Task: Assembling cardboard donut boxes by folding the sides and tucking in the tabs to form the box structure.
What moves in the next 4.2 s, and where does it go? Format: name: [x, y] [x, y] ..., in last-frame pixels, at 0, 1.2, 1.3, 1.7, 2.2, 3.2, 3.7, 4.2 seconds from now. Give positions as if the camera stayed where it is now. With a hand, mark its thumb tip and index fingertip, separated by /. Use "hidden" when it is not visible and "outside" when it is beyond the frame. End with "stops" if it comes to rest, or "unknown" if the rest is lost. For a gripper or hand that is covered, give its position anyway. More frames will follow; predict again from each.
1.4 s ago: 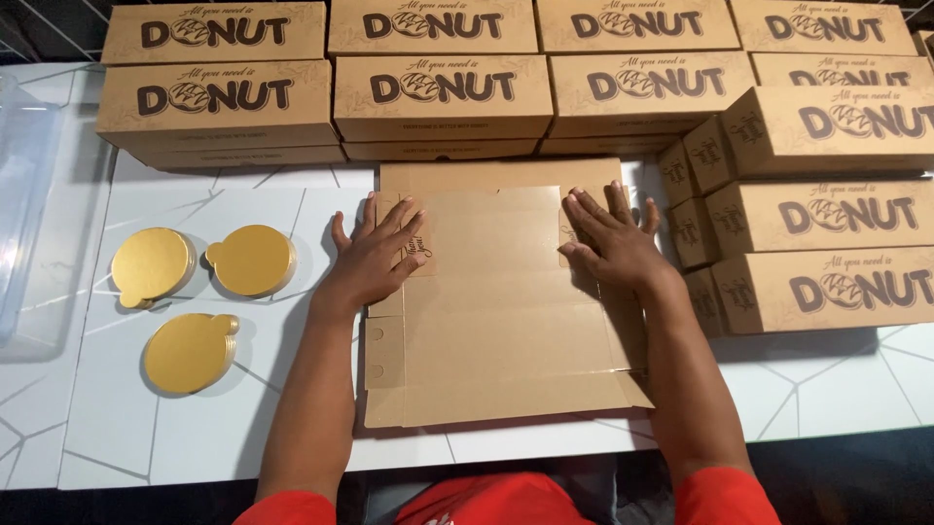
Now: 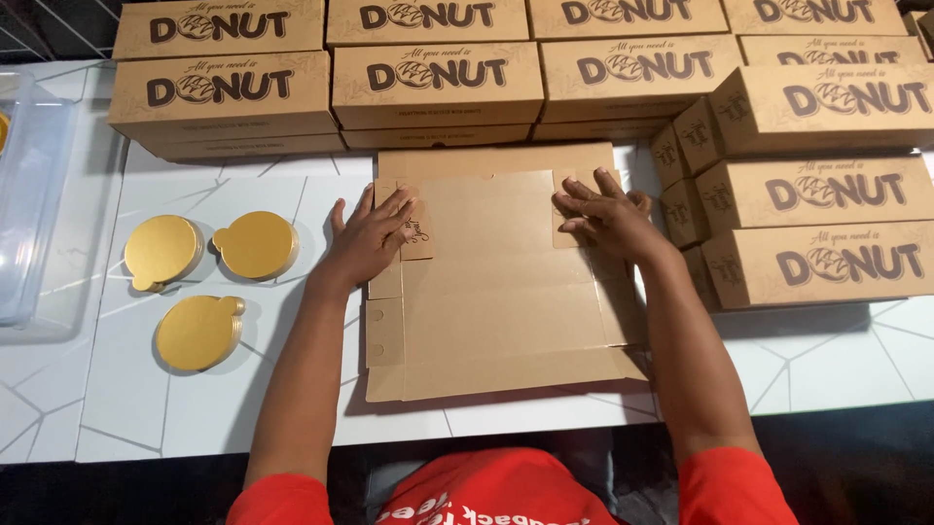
left hand: [413, 231]/[416, 204] [424, 283]/[405, 247] [420, 282]/[413, 255] [424, 290]/[418, 237] [422, 303]/[419, 247] [424, 294]/[418, 244] [426, 287]/[419, 245] [403, 309]/[380, 281]
right hand: [567, 226]/[562, 199] [581, 269]/[580, 263] [594, 271]/[585, 263] [575, 281]/[579, 238] [577, 278]/[570, 243] [571, 282]/[569, 244] [569, 283]/[568, 245] [597, 318]/[613, 264]

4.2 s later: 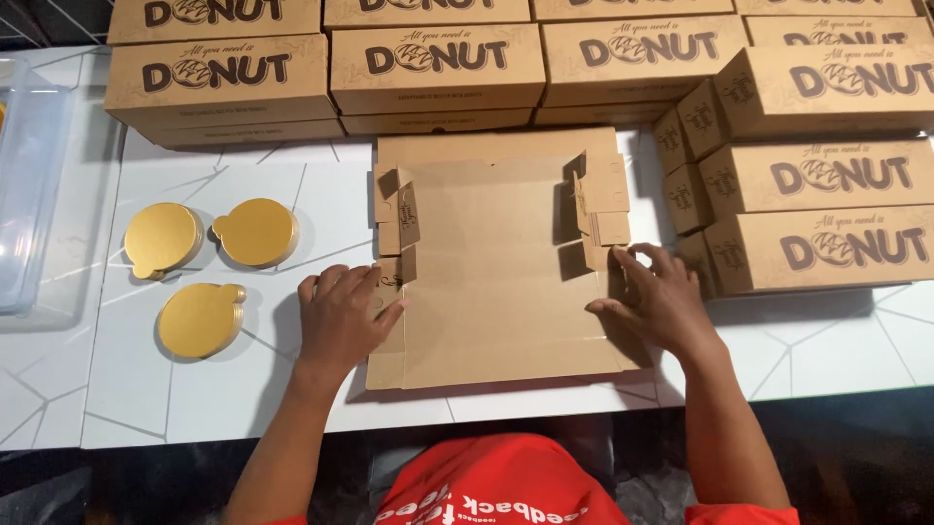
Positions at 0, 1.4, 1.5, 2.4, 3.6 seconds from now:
flat brown cardboard donut box blank: [493, 268] [497, 242] stops
left hand: [403, 298]/[380, 270] [434, 302]/[429, 279] [435, 303]/[427, 279] [427, 298]/[432, 279] [439, 325]/[435, 276]
right hand: [598, 306]/[614, 252] [590, 292]/[584, 267] [586, 297]/[582, 266] [587, 273]/[581, 266] [590, 303]/[581, 263]

